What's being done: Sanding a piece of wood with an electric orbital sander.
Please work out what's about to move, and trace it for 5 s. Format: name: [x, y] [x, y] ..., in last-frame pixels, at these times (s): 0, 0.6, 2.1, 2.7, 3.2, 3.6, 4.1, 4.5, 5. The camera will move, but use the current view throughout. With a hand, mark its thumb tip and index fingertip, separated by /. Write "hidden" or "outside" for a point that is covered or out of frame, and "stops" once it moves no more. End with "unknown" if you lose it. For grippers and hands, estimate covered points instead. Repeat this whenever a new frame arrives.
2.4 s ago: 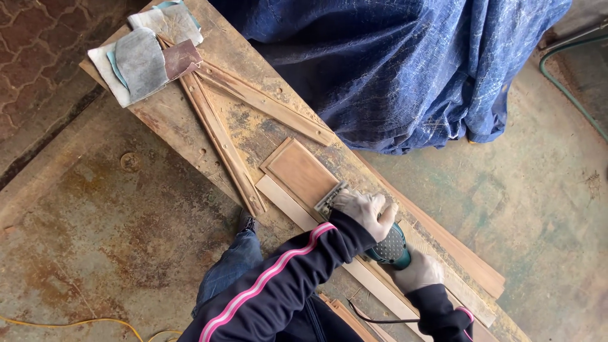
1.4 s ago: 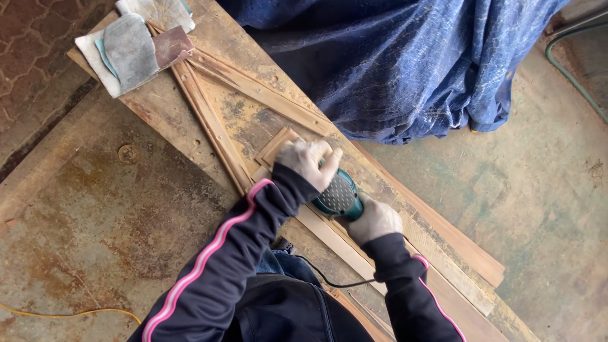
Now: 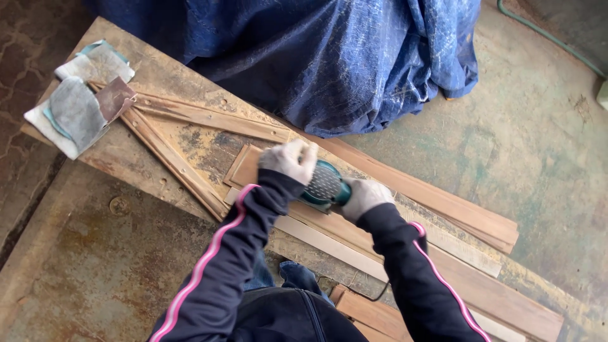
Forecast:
teal electric orbital sander: [318, 182] [249, 151] [445, 261] [413, 244] [336, 205] [262, 164] [255, 179] [339, 228] [385, 252]
left hand: [313, 144]/[305, 152] [230, 117]/[240, 128] [458, 232]/[442, 233] [421, 214]/[405, 218] [331, 168]/[321, 180] [252, 120]/[250, 131] [236, 135]/[238, 147] [336, 194]/[327, 202] [390, 225]/[374, 226]
right hand: [329, 207]/[337, 190] [284, 176]/[286, 172] [444, 287]/[460, 278] [419, 270]/[434, 261] [349, 230]/[362, 214] [279, 190]/[291, 170] [272, 203]/[286, 185] [351, 251]/[365, 239] [394, 278]/[407, 257]

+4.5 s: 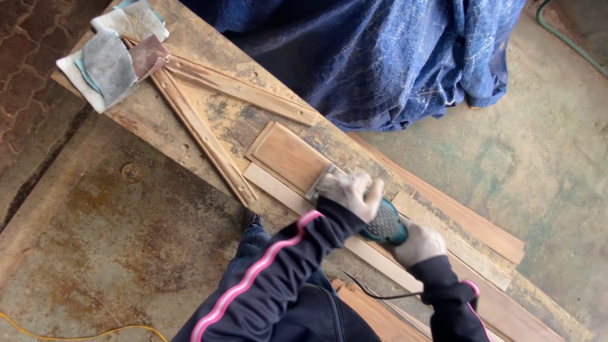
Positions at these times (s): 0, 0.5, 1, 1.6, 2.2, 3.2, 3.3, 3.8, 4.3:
teal electric orbital sander: [372, 217] [411, 247] [334, 179] [258, 123] [368, 212] [310, 144] [300, 136] [354, 182] [436, 252]
left hand: [380, 182]/[366, 189] [426, 220]/[407, 220] [336, 144]/[324, 152] [248, 72]/[242, 88] [374, 175]/[358, 181] [312, 101]/[306, 106] [298, 93]/[300, 100] [356, 143]/[353, 151] [457, 224]/[442, 224]
right hand: [379, 241]/[393, 231] [414, 273]/[427, 255] [340, 206]/[356, 182] [268, 152]/[288, 138] [370, 236]/[387, 224] [333, 172]/[337, 164] [321, 166]/[324, 159] [376, 211]/[373, 201] [434, 275]/[443, 265]

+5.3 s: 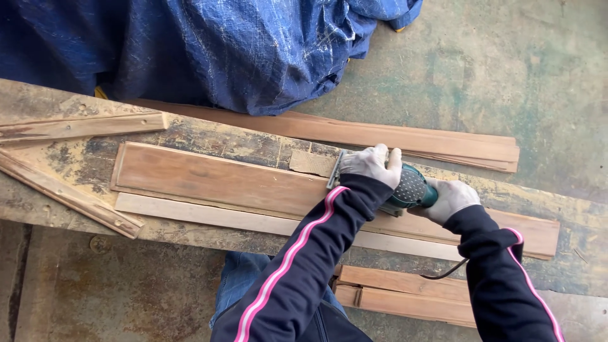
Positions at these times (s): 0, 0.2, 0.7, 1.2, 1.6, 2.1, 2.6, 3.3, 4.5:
teal electric orbital sander: [397, 185] [383, 181] [328, 174] [268, 165] [213, 159] [130, 154] [117, 161] [328, 201] [348, 199]
left hand: [398, 151]/[385, 159] [380, 146]/[367, 155] [316, 141]/[307, 150] [250, 130]/[247, 140] [188, 122]/[190, 133] [98, 118]/[105, 129] [80, 123]/[92, 135] [315, 167]/[307, 177] [334, 167]/[327, 179]
right hand: [409, 211]/[418, 187] [394, 207]/[403, 185] [342, 198]/[352, 174] [286, 189]/[297, 166] [232, 184]/[245, 158] [155, 177]/[161, 149] [145, 181]/[151, 157] [342, 225]/[353, 205] [365, 221]/[379, 199]

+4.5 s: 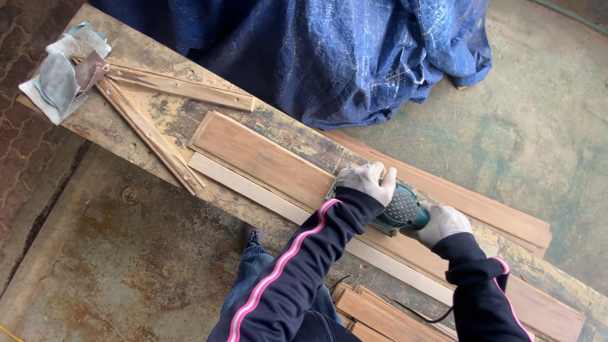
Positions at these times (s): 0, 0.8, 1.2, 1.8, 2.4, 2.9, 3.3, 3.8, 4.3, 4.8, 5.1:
teal electric orbital sander: [392, 204] [276, 139] [227, 121] [250, 138] [419, 235] [468, 265] [426, 242] [341, 197] [235, 138] [169, 110] [203, 124]
left hand: [392, 168]/[380, 179] [264, 101]/[261, 110] [210, 81]/[213, 92] [237, 100]/[243, 111] [423, 201]/[414, 204] [478, 239]/[462, 237] [430, 214]/[417, 217] [329, 163]/[322, 173] [209, 100]/[211, 114] [137, 68]/[142, 83] [175, 84]/[180, 101]
right hand: [401, 231]/[418, 216] [291, 166]/[303, 146] [245, 144]/[256, 128] [279, 161]/[282, 157] [423, 260]/[435, 247] [476, 291]/[484, 269] [435, 267]/[447, 251] [351, 217]/[363, 196] [253, 159]/[265, 136] [192, 133]/[203, 113] [217, 147]/[237, 130]

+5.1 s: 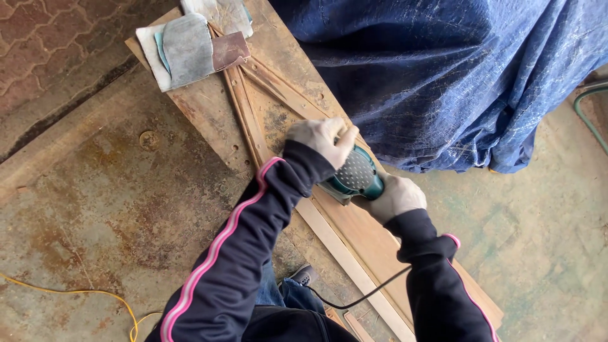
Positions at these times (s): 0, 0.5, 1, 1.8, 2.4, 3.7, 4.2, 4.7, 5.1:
teal electric orbital sander: [350, 172] [348, 168] [425, 267] [335, 164] [402, 244] [398, 270] [344, 186] [394, 261] [412, 290]
left hand: [353, 128]/[338, 138] [357, 121]/[343, 129] [449, 236]/[428, 235] [341, 120]/[326, 129] [419, 207]/[400, 209] [420, 243]/[405, 241] [362, 149]/[356, 153] [415, 231]/[402, 231] [437, 265]/[421, 264]
right hand: [351, 201]/[371, 188] [351, 198]/[366, 180] [420, 292]/[435, 272] [341, 196]/[358, 178] [398, 269]/[413, 257] [390, 293]/[406, 277] [348, 218]/[360, 208] [392, 284]/[402, 259] [404, 311]/[417, 299]

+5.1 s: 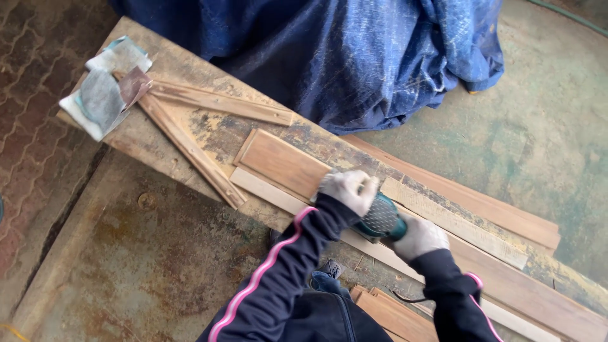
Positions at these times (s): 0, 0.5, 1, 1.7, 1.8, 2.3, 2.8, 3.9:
teal electric orbital sander: [373, 215] [274, 171] [374, 215] [557, 294] [561, 299] [513, 272] [456, 238] [592, 328]
left hand: [375, 179]/[367, 186] [253, 146]/[259, 152] [361, 179]/[365, 185] [588, 269]/[569, 267] [594, 277]/[571, 279] [534, 247]/[517, 250] [461, 207]/[454, 206] [459, 247]/[462, 219]
right hand: [379, 239]/[392, 223] [305, 196]/[304, 194] [404, 243]/[402, 237] [551, 315]/[553, 299] [554, 320]/[558, 309] [512, 294]/[520, 280] [474, 258]/[468, 242] outside

